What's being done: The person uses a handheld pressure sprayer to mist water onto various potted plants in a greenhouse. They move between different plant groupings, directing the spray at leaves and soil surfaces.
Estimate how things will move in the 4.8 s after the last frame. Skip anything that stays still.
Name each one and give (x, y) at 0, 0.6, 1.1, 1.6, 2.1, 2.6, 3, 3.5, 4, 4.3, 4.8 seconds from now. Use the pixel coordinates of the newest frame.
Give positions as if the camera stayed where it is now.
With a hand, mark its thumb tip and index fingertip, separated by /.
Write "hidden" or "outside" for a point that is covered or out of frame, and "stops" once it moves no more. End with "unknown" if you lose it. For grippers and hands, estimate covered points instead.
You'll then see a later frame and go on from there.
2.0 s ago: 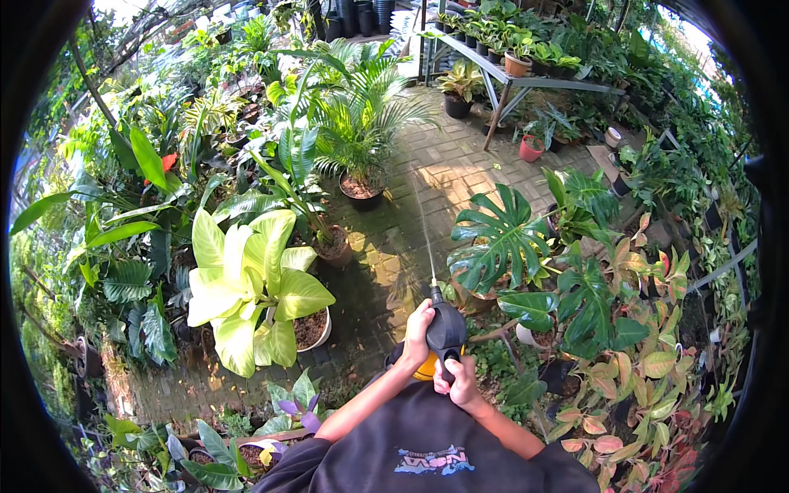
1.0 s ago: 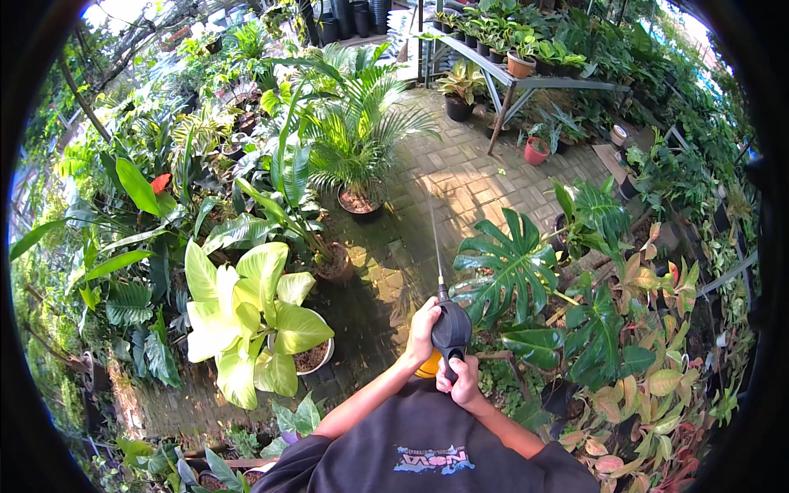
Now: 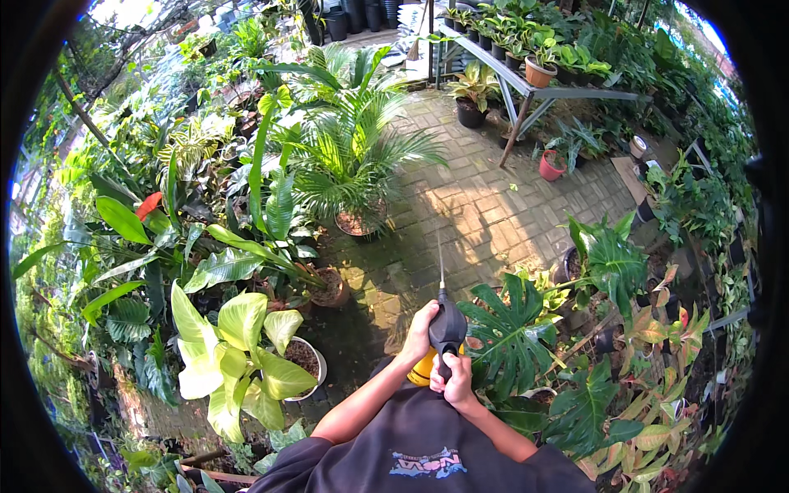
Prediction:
yellow and black pressure sprayer: (443, 340) (449, 332) (423, 340) (407, 357) (390, 386) (372, 413) (359, 456) (386, 470) (414, 483) (438, 487) (412, 487)
left hand: (433, 306)/(441, 301) (436, 297)/(445, 303) (440, 316)/(425, 316) (448, 319)/(419, 332) (411, 349)/(376, 359) (400, 413)/(371, 420) (393, 455)/(368, 456) outside/(355, 490) outside outside (455, 491)/(424, 490)
right hand: (446, 352)/(437, 367) (455, 344)/(444, 359) (432, 351)/(428, 359) (428, 351)/(428, 366) (408, 376)/(408, 384) (385, 421)/(384, 418) (381, 455)/(380, 454) (385, 480)/(387, 479) (418, 487)/(421, 491) outside/(422, 488) (421, 486)/(420, 489)

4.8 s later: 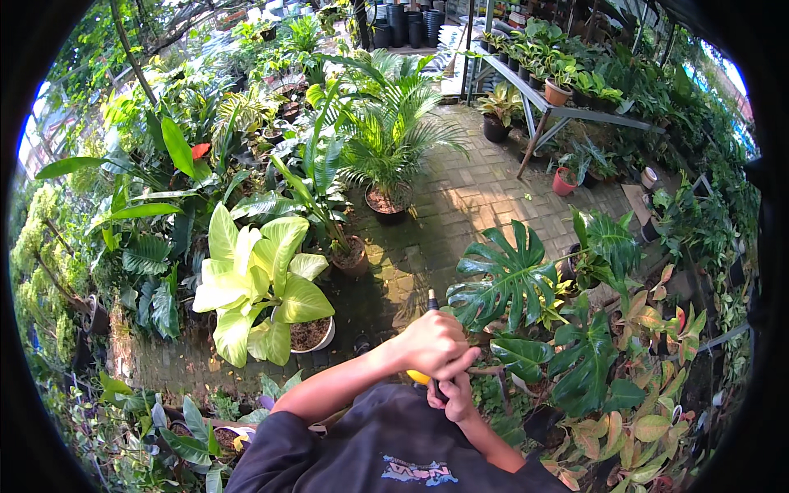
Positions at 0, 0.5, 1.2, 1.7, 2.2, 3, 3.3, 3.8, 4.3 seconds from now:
yellow and black pressure sprayer: (432, 366) (434, 367) (436, 380) (435, 378) (426, 380) (412, 372) (403, 345) (368, 304) (332, 263)
left hand: (479, 352)/(447, 354) (463, 335)/(440, 345) (462, 349)/(440, 359) (454, 346)/(435, 354) (451, 355)/(430, 365) (439, 341)/(416, 352) (403, 317)/(396, 310) (343, 291)/(365, 290) (311, 250)/(331, 255)
right hand: (437, 378)/(433, 389) (437, 372)/(431, 383) (438, 385)/(433, 394) (434, 382)/(430, 395) (430, 390)/(425, 397) (420, 378)/(417, 387) (408, 361)/(406, 371) (371, 322)/(370, 338) (323, 279)/(322, 294)

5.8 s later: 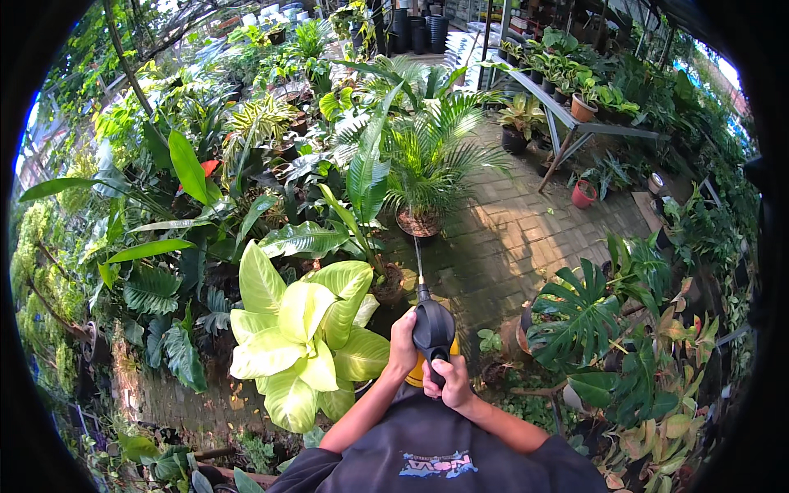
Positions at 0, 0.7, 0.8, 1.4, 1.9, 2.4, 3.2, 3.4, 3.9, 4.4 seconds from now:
yellow and black pressure sprayer: (434, 335) (448, 326) (449, 323) (451, 286) (462, 282) (475, 315) (479, 369) (483, 367) (481, 346) (488, 335)
left hand: (412, 310)/(431, 310) (446, 350)/(457, 355) (446, 344)/(460, 344) (452, 307)/(463, 319) (484, 295)/(493, 307) (492, 327)/(500, 339) (498, 366)/(507, 374) (501, 365)/(509, 372) (509, 355)/(515, 364) (511, 347)/(517, 351)
right hand: (436, 360)/(427, 374) (442, 357)/(442, 357) (443, 361)/(452, 351) (459, 280)/(446, 263) (477, 267)/(484, 258) (504, 288)/(510, 282) (506, 371)/(515, 359) (523, 356)/(532, 342) (466, 290)/(450, 308) (471, 306)/(458, 314)

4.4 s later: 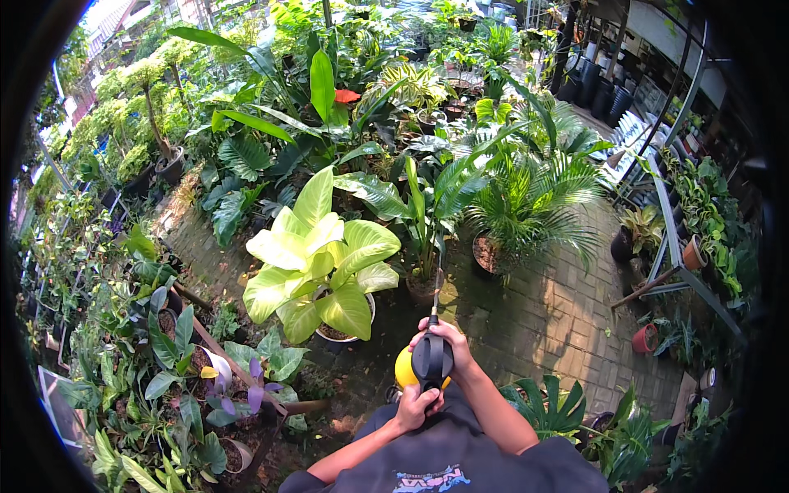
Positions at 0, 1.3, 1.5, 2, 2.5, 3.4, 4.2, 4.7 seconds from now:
yellow and black pressure sprayer: (428, 362) (448, 260) (450, 251) (451, 251) (464, 252) (471, 254) (456, 253) (449, 257)
left hand: (436, 389)/(440, 399) (462, 279)/(469, 292) (461, 272)/(468, 284) (461, 270)/(469, 283) (474, 272)/(479, 285) (481, 276)/(485, 289) (468, 271)/(478, 282) (462, 274)/(473, 284)
right hand: (435, 328)/(421, 326) (444, 231)/(425, 236) (448, 224)/(430, 228) (448, 223)/(434, 228) (461, 226)/(453, 229) (469, 225)/(460, 229) (447, 225)/(438, 231) (440, 230)/(431, 236)

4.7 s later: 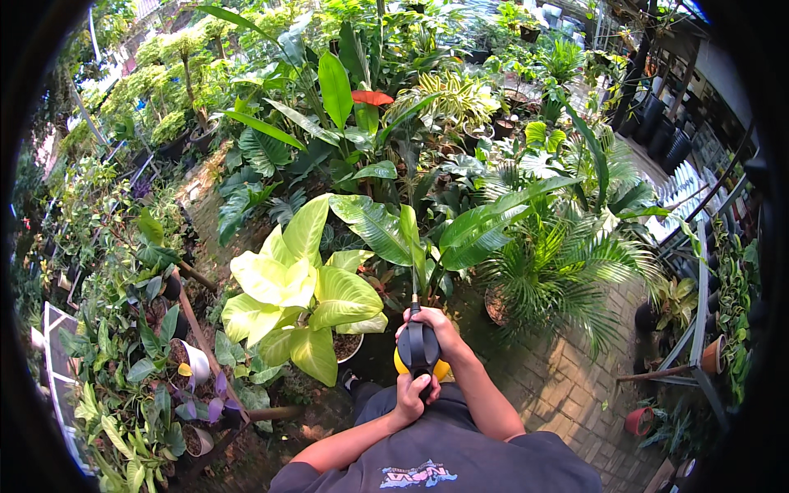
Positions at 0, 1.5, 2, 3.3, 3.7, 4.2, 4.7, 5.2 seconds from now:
yellow and black pressure sprayer: (418, 350) (395, 348) (402, 349) (400, 340) (376, 326) (353, 317) (333, 353) (294, 444)
left hand: (423, 376)/(435, 387) (405, 370)/(418, 379) (408, 370)/(421, 380) (402, 361)/(414, 373) (375, 343)/(384, 359) (346, 333)/(349, 352) (333, 379)/(324, 392) (283, 452)/(274, 447)
right hand: (417, 314)/(406, 318) (387, 312)/(377, 321) (398, 315)/(386, 321) (402, 306)/(390, 310) (384, 294)/(374, 297) (368, 291)/(356, 291) (327, 343)/(336, 353) (266, 448)/(268, 458)

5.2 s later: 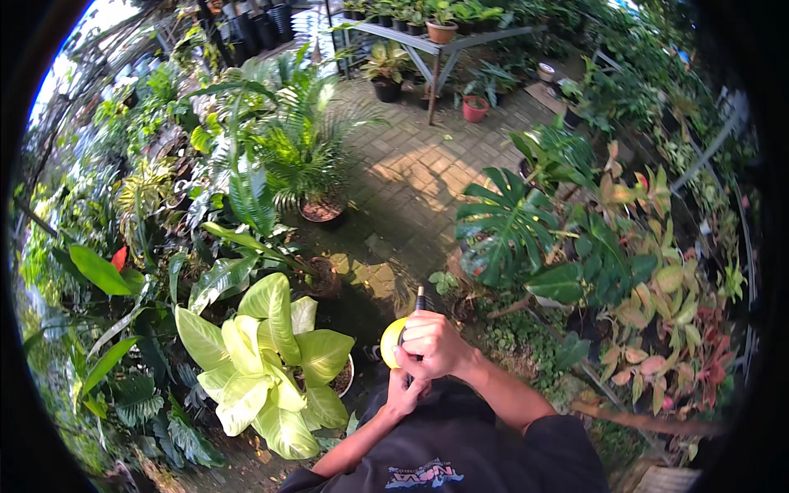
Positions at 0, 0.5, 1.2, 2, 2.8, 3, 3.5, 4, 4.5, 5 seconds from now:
yellow and black pressure sprayer: (401, 344) (509, 388) (522, 382) (492, 355) (456, 362) (456, 357) (480, 350) (509, 357) (514, 360) (510, 368)
left hand: (424, 372)/(424, 388) (502, 415)/(489, 428) (506, 403)/(488, 418) (483, 372)/(473, 388) (447, 385)/(433, 397) (450, 381)/(436, 394) (469, 375)/(465, 386) (497, 384)/(491, 397) (508, 381)/(504, 393) (506, 389)/(501, 402)
right hand: (395, 353)/(412, 355) (522, 404)/(534, 414) (551, 388)/(548, 396) unknown

